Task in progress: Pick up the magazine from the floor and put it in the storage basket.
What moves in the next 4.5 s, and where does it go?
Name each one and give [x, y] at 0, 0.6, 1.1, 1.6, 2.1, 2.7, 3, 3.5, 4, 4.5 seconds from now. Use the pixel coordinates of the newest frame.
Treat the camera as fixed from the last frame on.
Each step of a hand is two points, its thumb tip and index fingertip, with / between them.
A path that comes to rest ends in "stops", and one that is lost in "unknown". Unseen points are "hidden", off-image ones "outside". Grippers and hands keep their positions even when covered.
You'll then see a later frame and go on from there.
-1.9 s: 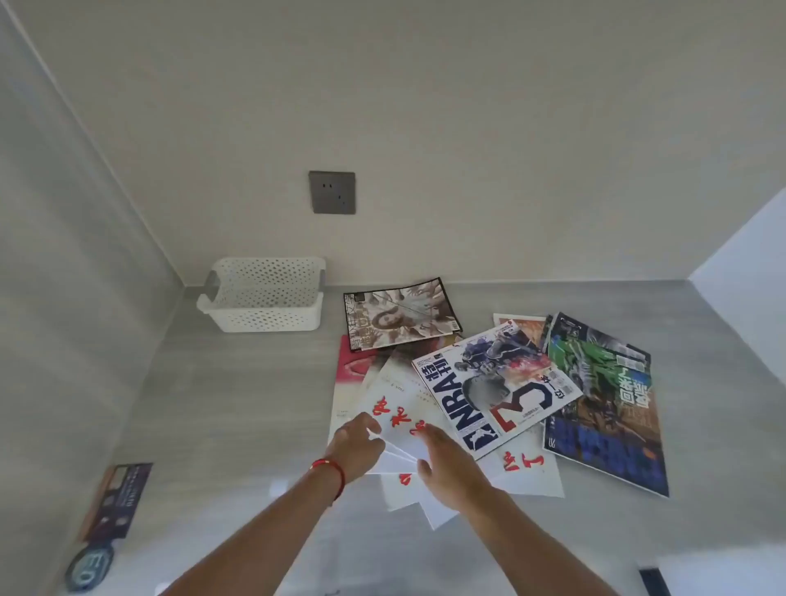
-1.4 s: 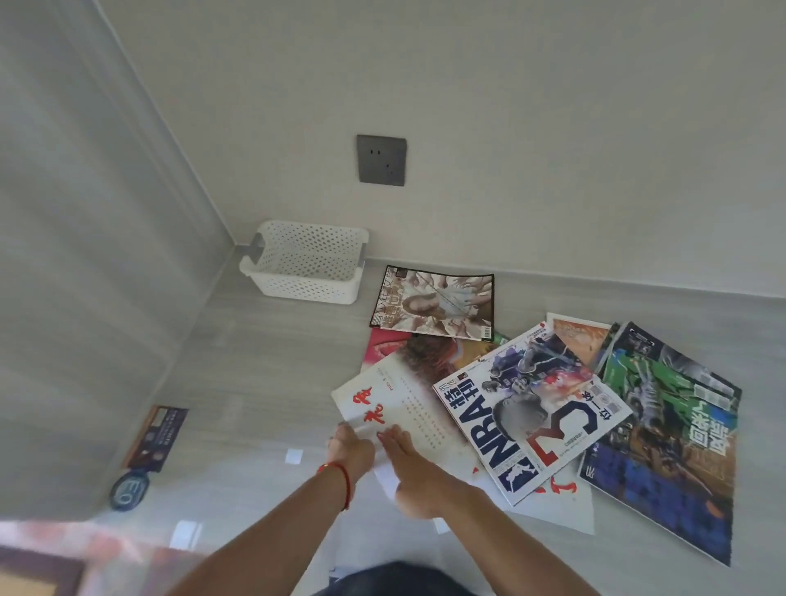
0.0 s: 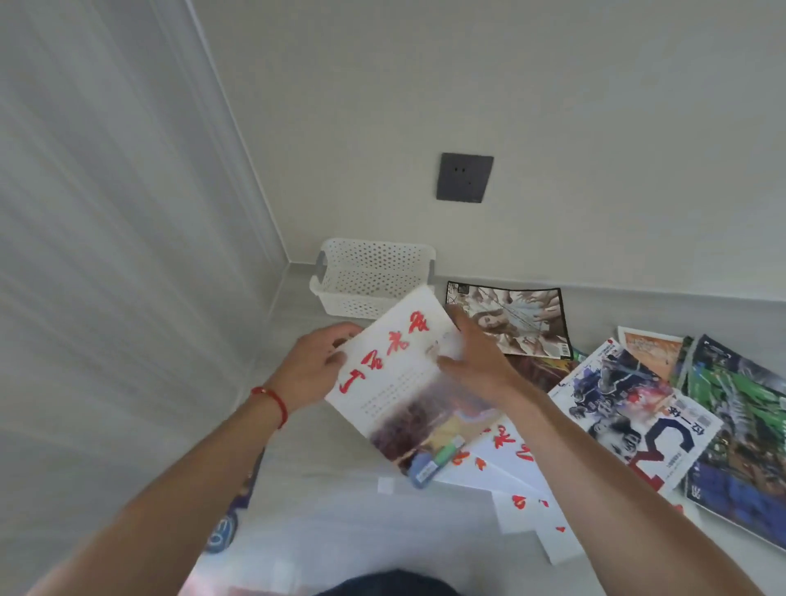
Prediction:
white magazine with red title and autumn forest cover: [411, 383] [367, 237] [368, 218] [378, 220] stops
white magazine with red title and autumn forest cover: [513, 436] [513, 436] [513, 436] [513, 436] [513, 436] [504, 409] [476, 419] [439, 438] [402, 374] [390, 256]
left hand: [338, 356]/[366, 343] [304, 241]/[305, 233] [319, 215]/[320, 220] [337, 218]/[337, 222] [338, 241]/[339, 220] [430, 451]/[437, 428] [412, 458]/[419, 430] [373, 436]/[381, 421] [332, 347]/[296, 337] [323, 261]/[327, 256]
right hand: [441, 361]/[438, 316] [412, 234]/[407, 230] [420, 210]/[421, 222] [428, 224]/[421, 226] [446, 270]/[439, 254] [467, 478]/[489, 438] [444, 453]/[441, 416] [446, 429]/[426, 393] [428, 344]/[420, 338] [434, 244]/[433, 253]

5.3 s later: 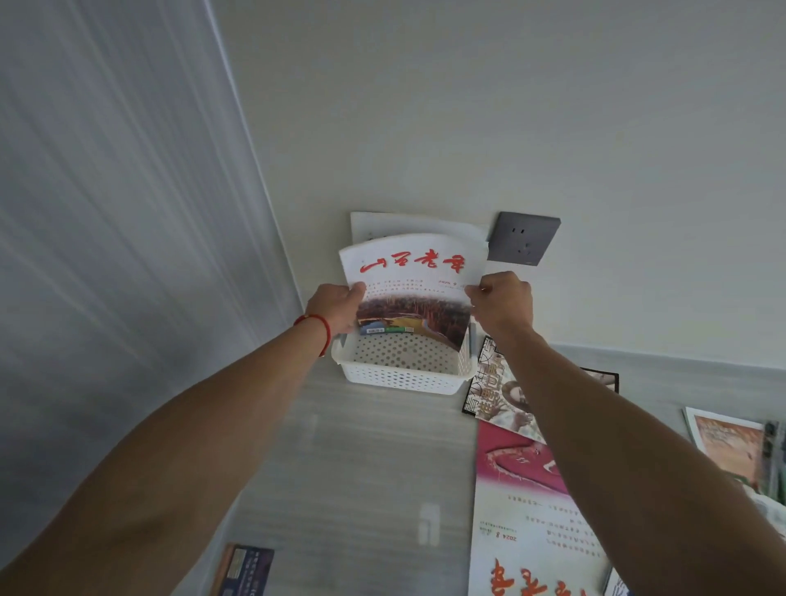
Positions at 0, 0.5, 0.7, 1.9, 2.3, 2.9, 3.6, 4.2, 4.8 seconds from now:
white magazine with red title and pink cover: [538, 510] [538, 510] [538, 510] [465, 510] [464, 513] [473, 514] [428, 428] [420, 275] [411, 293]
left hand: [362, 279]/[361, 304] [363, 290]/[366, 294] [368, 304]/[373, 286] [454, 579]/[409, 529] [434, 578]/[400, 535] [433, 564]/[417, 543] [370, 413]/[336, 378] [355, 286]/[360, 278] [369, 268]/[366, 286]
right hand: [471, 289]/[471, 301] [463, 298]/[474, 266] [463, 308]/[481, 264] outside/[495, 548] outside/[492, 558] outside/[493, 554] [481, 434]/[466, 418] [499, 290]/[496, 293] [480, 293]/[476, 296]

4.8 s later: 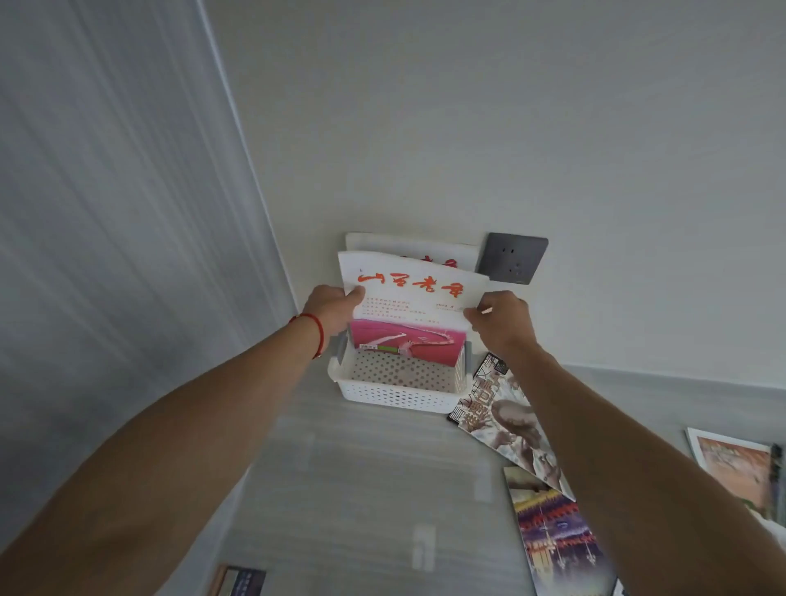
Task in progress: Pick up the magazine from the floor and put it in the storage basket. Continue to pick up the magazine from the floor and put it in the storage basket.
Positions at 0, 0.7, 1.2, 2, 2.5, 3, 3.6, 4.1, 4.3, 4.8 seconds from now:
white magazine with red title and pink cover: [409, 311] [404, 301] [372, 285] [372, 285] [372, 285] [372, 285] [372, 285] [372, 285] [372, 285] hidden
white magazine with red title and purple night cover: [567, 553] [567, 553] [568, 577] [576, 579] outside [669, 491] [439, 320] [407, 312] [408, 308] [411, 297]
white NBA magazine with a large 3: outside outside outside outside outside [778, 543] stops
left hand: [364, 286]/[361, 304] [357, 322]/[357, 303] [538, 553]/[548, 520] outside/[678, 562] outside [647, 461]/[637, 442] [368, 305]/[375, 310] [347, 304]/[354, 301] [353, 297]/[351, 301] [350, 318]/[337, 298]
right hand: [472, 311]/[469, 314] [479, 353]/[473, 331] [642, 565]/[624, 539] outside/[749, 595] outside outside/[753, 550] [522, 337]/[520, 352] [475, 316]/[469, 326] [473, 314]/[464, 325] [479, 351]/[487, 350]

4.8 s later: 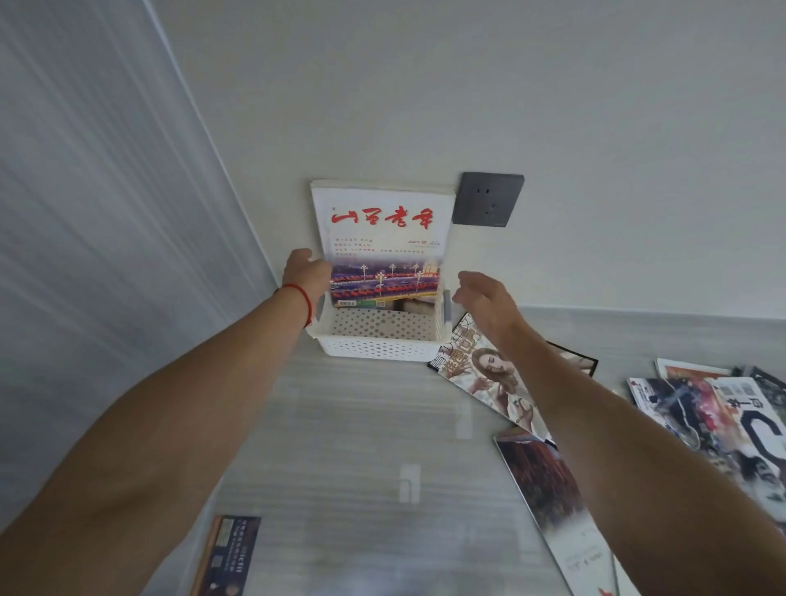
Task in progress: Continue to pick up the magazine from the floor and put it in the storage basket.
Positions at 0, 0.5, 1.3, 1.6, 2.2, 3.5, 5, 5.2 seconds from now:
white magazine with red title and green lotus cover: hidden [669, 510] [667, 543] [652, 560] outside [649, 380] [383, 257] [384, 253]
white NBA magazine with a large 3: [725, 442] [725, 442] [725, 442] [725, 442] [725, 442] [740, 480] [738, 455] [738, 455]
black-bordered magazine with a woman on the cover: [501, 372] [501, 372] [470, 422] [460, 432] [459, 434] [510, 482] stops
left hand: [324, 274]/[310, 255] [509, 505]/[524, 475] [591, 538]/[606, 504] [550, 501]/[557, 453] [544, 517]/[572, 482] [585, 378]/[596, 365] [326, 250]/[329, 264] [328, 274]/[332, 265]
right hand: [456, 299]/[465, 297] [590, 521]/[622, 476] outside/[625, 588] outside/[745, 590] outside outside [452, 269]/[437, 271] [443, 273]/[441, 256]

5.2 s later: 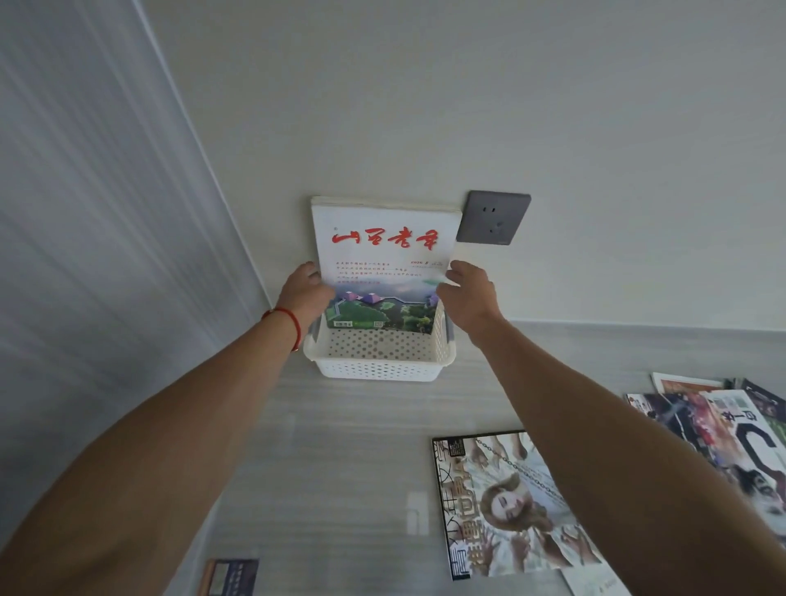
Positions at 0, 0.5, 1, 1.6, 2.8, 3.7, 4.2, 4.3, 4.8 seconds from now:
white magazine with red title and autumn forest cover: [617, 568] [617, 568] [617, 568] [615, 550] [487, 368] [372, 264] [384, 275] [384, 275] [374, 274]
black-bordered magazine with a woman on the cover: [518, 504] [525, 500] [525, 453] [495, 423] [511, 444] [511, 444] [511, 444] [511, 444] [501, 431]
left hand: [327, 293]/[332, 284] [465, 494]/[474, 449] [550, 541]/[546, 498] [519, 519]/[508, 452] [429, 390]/[431, 381] [298, 255]/[306, 266] [320, 262]/[329, 281] [321, 270]/[327, 287] [397, 387]/[393, 350]
right hand: [447, 291]/[444, 273] [546, 480]/[532, 432] [577, 479]/[602, 462] [645, 504]/[647, 477] [564, 380]/[553, 365] [447, 262]/[453, 280] [445, 286]/[438, 292] [444, 287]/[437, 279] [560, 409]/[556, 384]

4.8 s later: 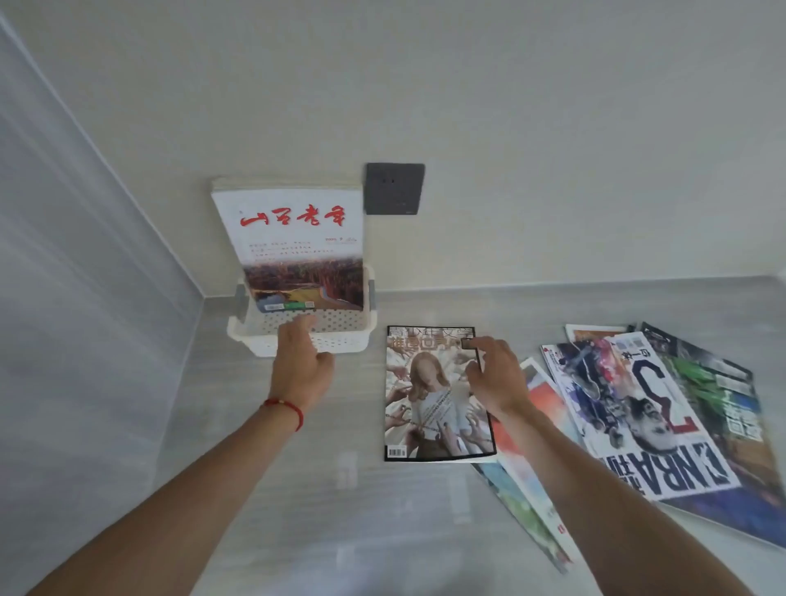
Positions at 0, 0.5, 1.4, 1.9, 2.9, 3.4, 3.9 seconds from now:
white NBA magazine with a large 3: [632, 414] [616, 422] [606, 523] [514, 436] [285, 233] [299, 236] [289, 248]
left hand: [319, 357]/[314, 323] [487, 423]/[499, 386] [594, 461]/[586, 455] [459, 420]/[466, 400] [223, 231]/[232, 244] [240, 235]/[244, 246] [242, 254]/[245, 278]
right hand: [474, 364]/[472, 342] [571, 457]/[595, 418] [652, 562]/[662, 497] [590, 420]/[595, 413] [363, 229]/[355, 212] [374, 244]/[367, 234] [366, 241]/[359, 243]

